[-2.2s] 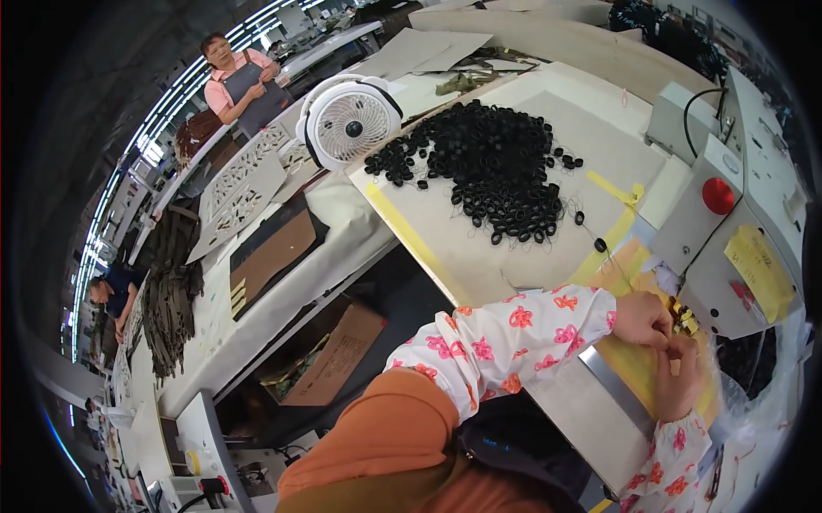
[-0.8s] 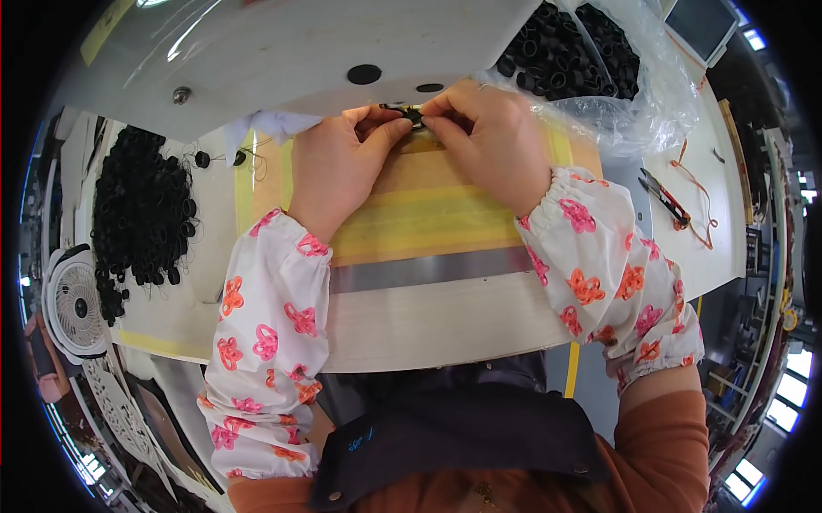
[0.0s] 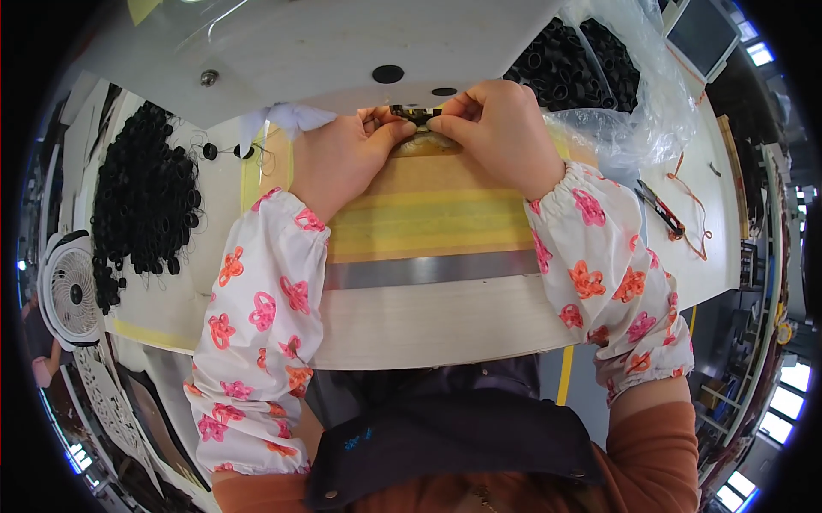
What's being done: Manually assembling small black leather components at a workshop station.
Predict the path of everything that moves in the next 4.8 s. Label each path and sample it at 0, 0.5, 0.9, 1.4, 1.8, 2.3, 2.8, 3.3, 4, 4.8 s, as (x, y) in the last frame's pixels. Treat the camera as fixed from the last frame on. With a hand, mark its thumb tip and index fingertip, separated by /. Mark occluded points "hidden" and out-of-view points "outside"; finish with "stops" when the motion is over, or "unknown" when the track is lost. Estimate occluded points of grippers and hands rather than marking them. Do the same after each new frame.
small black leather loop: (420, 119) (409, 116) (414, 118) (287, 152) stops
small black leather loop: hidden hidden hidden hidden (429, 191) (418, 142) (426, 120) (428, 116) (429, 119) (266, 126)
left hand: (405, 126)/(386, 131) (401, 121)/(384, 130) (387, 128)/(370, 127) (424, 195)/(430, 180) (407, 156)/(411, 149) (404, 152)/(402, 135) (410, 129)/(400, 129) (408, 123)/(391, 134) (410, 125)/(388, 136) (334, 140)/(320, 160)
right hand: (439, 122)/(456, 117) (437, 118)/(450, 109) (429, 123)/(447, 115) (434, 150)/(436, 144) (425, 197)/(418, 189) (427, 149)/(441, 141) (438, 125)/(446, 118) (442, 120)/(450, 116) (443, 122)/(453, 118) (418, 128)/(435, 126)

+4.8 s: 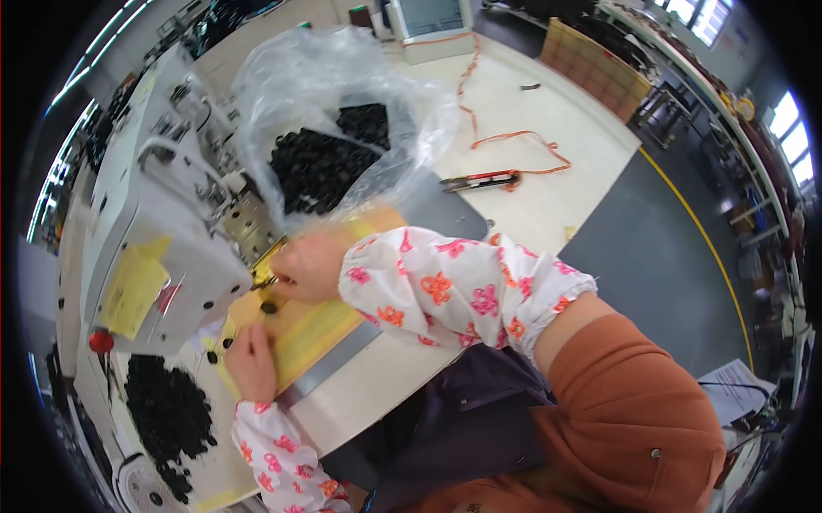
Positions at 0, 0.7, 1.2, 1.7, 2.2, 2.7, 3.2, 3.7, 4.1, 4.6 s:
small black leather loop: hidden hidden hidden hidden (295, 211) (282, 282) (283, 306) (286, 312) (268, 310) (275, 292)
left hand: (248, 325)/(252, 340) (246, 300)/(235, 292) (264, 302)/(258, 302) (262, 298)/(257, 300) (260, 302)/(253, 307) (274, 306)/(274, 306) (288, 317)/(286, 308) (301, 316)/(287, 304) (282, 306)/(281, 304) (282, 299)/(275, 292)
right hand: (283, 286)/(293, 276) (257, 289)/(267, 279) (273, 283)/(283, 274) (275, 274)/(285, 265) (309, 198)/(316, 187) (299, 274)/(291, 267) (297, 299)/(286, 291) (299, 304)/(289, 296) (291, 310)/(279, 300) (288, 285)/(284, 277)

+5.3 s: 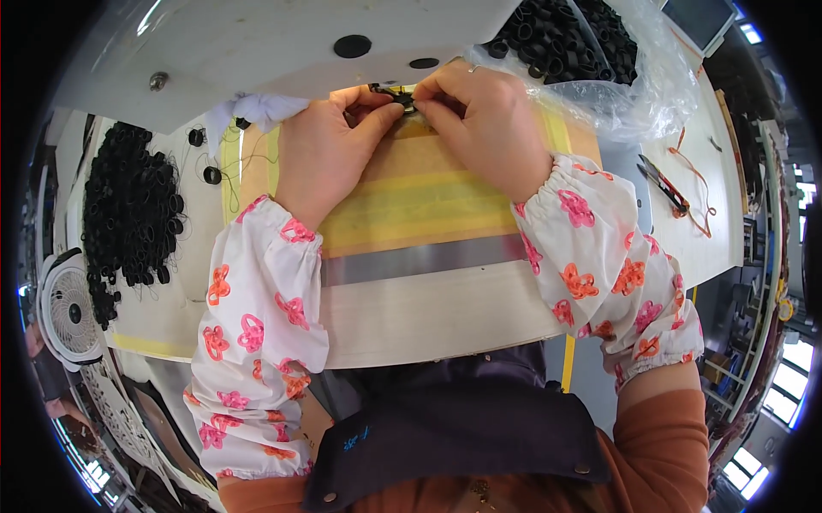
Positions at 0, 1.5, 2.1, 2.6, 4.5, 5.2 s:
small black leather loop: (406, 101) (394, 103) (240, 173) stops
small black leather loop: hidden hidden hidden (416, 132) (403, 109) (399, 103)
left hand: (393, 106)/(381, 107) (367, 114)/(359, 105) (408, 171)/(420, 161) (381, 131)/(380, 132) (397, 109)/(375, 115) (382, 106)/(369, 118)
right hand: (427, 100)/(427, 90) (412, 107)/(431, 97) (421, 132)/(430, 124) (419, 140)/(419, 128) (428, 107)/(440, 99) (419, 104)/(428, 98)

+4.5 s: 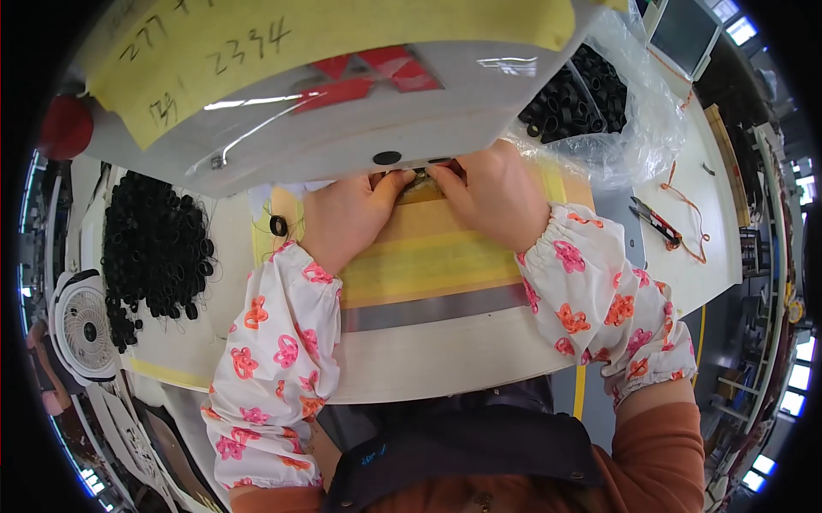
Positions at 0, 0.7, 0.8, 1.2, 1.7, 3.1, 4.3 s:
small black leather loop: (420, 173) (416, 165) (412, 165) (249, 218) stops
left hand: (414, 170)/(393, 173) (401, 166)/(388, 175) (400, 166)/(388, 172) (313, 193)/(297, 215) (382, 183)/(374, 162) (419, 200)/(418, 190) (420, 205)/(416, 185)
right hand: (442, 168)/(452, 160) (433, 164)/(441, 159) (431, 164)/(440, 157) (455, 140)/(463, 136) (495, 111)/(492, 91) (441, 203)/(434, 182) (445, 189)/(444, 172)

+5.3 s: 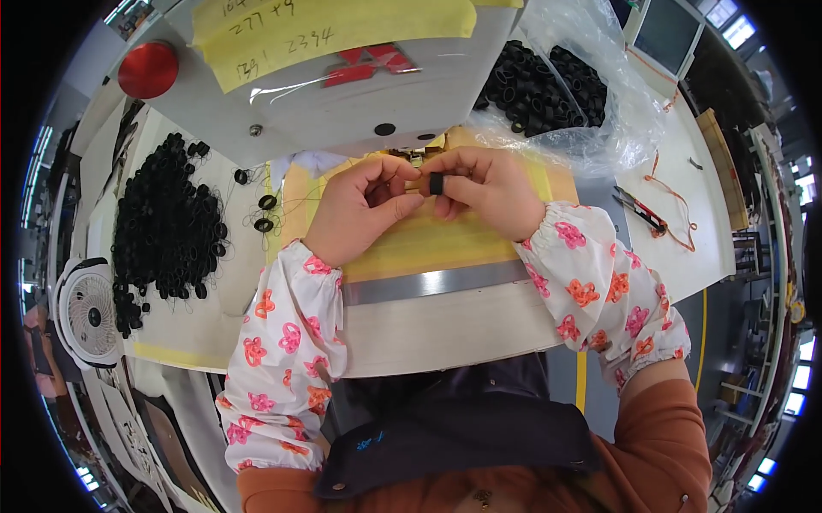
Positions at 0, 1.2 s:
small black leather loop: (435, 183) (391, 181)
left hand: (420, 200)/(416, 180) (420, 178)/(411, 177)

